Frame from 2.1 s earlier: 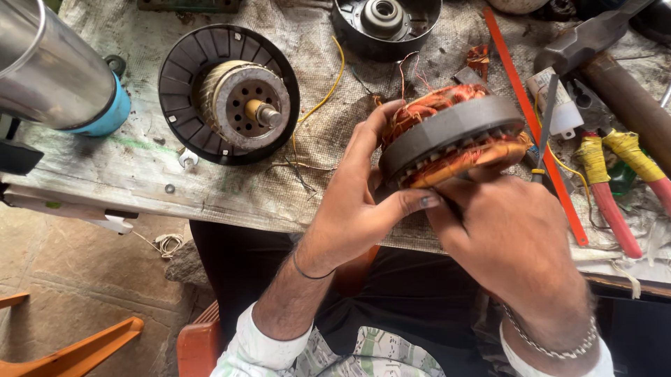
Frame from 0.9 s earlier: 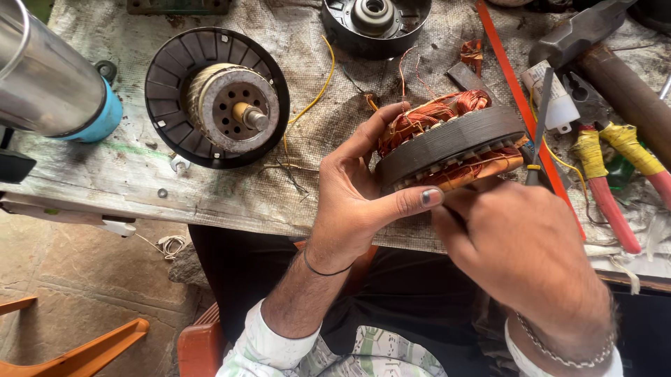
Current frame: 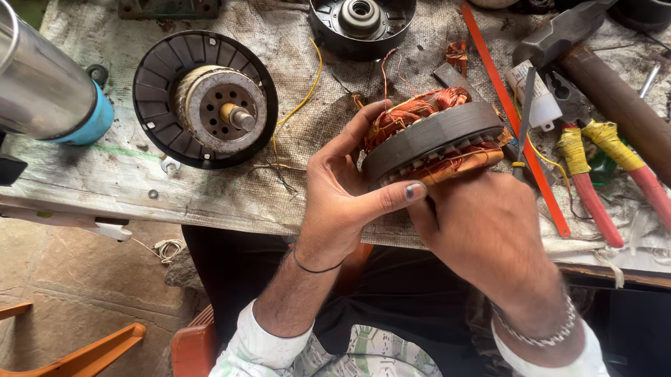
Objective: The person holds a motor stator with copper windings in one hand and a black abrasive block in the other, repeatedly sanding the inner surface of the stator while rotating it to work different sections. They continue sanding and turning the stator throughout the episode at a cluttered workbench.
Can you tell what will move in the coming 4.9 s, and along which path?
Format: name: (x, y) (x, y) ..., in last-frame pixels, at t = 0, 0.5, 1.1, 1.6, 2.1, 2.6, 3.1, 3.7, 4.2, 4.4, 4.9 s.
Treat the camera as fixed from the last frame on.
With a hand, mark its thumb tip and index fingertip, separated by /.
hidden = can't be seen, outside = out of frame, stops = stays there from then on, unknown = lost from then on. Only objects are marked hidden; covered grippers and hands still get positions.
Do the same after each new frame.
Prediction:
black abrasive block: (431, 206) (425, 208) (427, 208) (427, 212) (424, 215) (419, 214) (414, 211) (422, 212) (419, 211) (419, 205) (424, 210)
left hand: (419, 195)/(391, 112) (417, 195)/(392, 109) (411, 192)/(385, 107) (405, 193)/(377, 110) (418, 194)/(384, 113) stops
right hand: (412, 200)/(437, 204) (410, 196)/(437, 209) (406, 201)/(425, 202) (413, 211)/(428, 206) (406, 209)/(423, 215) (404, 208)/(421, 215) (401, 203)/(420, 209) (407, 206)/(426, 213) (405, 203)/(421, 207) (405, 198)/(421, 197) (408, 208)/(426, 216)

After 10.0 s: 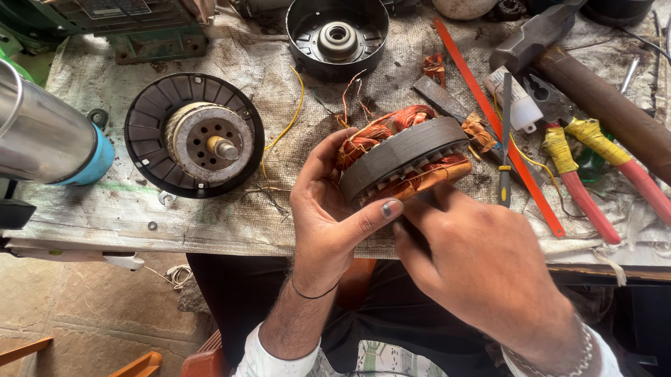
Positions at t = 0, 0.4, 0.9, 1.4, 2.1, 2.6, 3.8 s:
black abrasive block: (414, 230) (406, 222) (403, 223) (408, 222) (403, 221) (406, 224) (404, 226)
right hand: (399, 232)/(416, 219) (390, 223)/(411, 224) stops

